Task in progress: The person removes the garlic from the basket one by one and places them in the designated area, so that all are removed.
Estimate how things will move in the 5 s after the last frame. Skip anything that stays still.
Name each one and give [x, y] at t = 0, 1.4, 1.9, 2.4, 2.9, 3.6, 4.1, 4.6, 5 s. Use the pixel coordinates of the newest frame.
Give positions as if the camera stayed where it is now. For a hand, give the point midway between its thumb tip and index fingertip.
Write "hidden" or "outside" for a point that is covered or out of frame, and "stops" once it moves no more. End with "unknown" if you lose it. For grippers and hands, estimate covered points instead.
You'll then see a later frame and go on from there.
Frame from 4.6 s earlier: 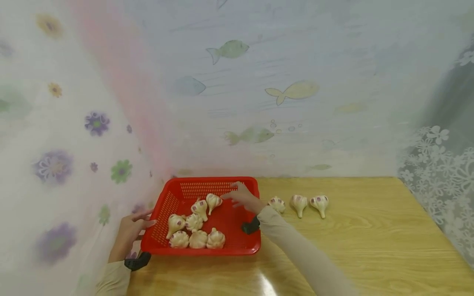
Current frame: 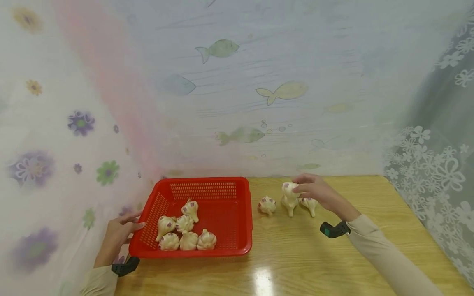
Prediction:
white garlic bulb: [290, 192] [322, 200] [331, 203] stops
right hand: [290, 185] [322, 192] [328, 196] [326, 197] [328, 196] [320, 184] [300, 185] [282, 189] [266, 193]

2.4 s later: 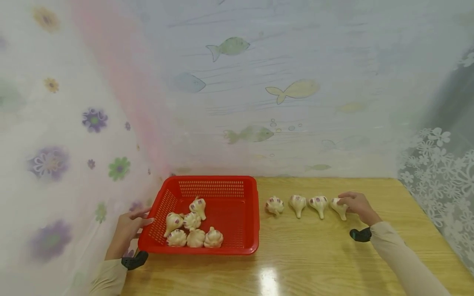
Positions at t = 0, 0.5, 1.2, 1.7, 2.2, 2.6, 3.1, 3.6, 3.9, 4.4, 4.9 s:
right hand: [336, 199] [338, 198] [330, 186] [309, 186] [291, 190] [274, 194] [255, 200] [239, 206] [232, 208] [223, 213] [213, 227]

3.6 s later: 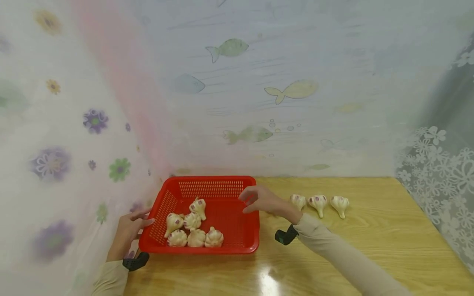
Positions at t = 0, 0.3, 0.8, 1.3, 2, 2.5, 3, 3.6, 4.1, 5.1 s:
white garlic bulb: [214, 238] [214, 238] [214, 238] [214, 238] [222, 239] [219, 239] [224, 236] [227, 225] [233, 215] [265, 204]
right hand: [239, 205] [233, 208] [223, 212] [214, 227] [217, 236] [213, 241] [215, 240] [218, 225] [225, 213] [259, 198]

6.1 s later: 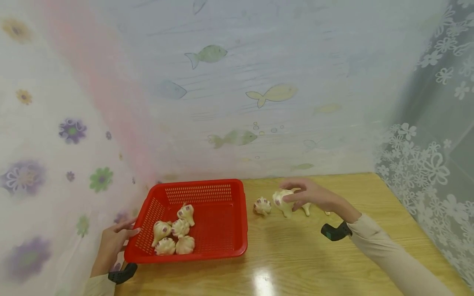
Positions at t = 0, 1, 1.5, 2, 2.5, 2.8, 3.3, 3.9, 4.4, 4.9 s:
white garlic bulb: [284, 201] [310, 201] [323, 201] [332, 199] [337, 197] [341, 198] [344, 201] stops
right hand: [280, 191] [307, 191] [321, 192] [332, 190] [335, 188] [338, 189] [339, 192] [340, 194] [339, 194] [342, 191]

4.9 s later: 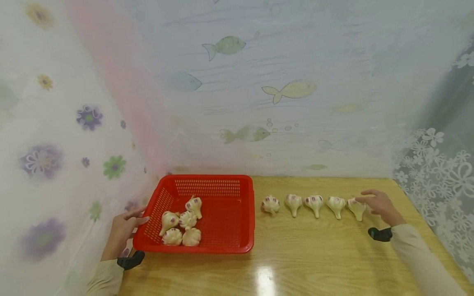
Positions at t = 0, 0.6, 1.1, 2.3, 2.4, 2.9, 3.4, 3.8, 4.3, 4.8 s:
right hand: [355, 195] [351, 188] [327, 183] [259, 188] [254, 188] [235, 189] [220, 191] [210, 194] [199, 197] [192, 200]

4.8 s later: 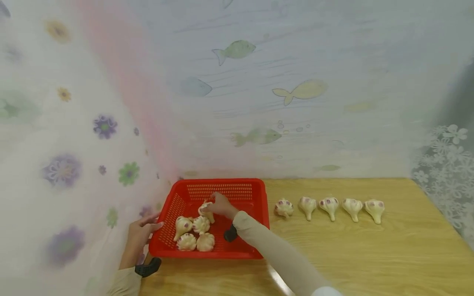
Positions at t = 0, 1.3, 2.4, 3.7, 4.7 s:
white garlic bulb: [207, 210] [210, 205] [232, 197] [260, 201] [277, 206]
right hand: [205, 204] [205, 202] [227, 193] [255, 196] [274, 199]

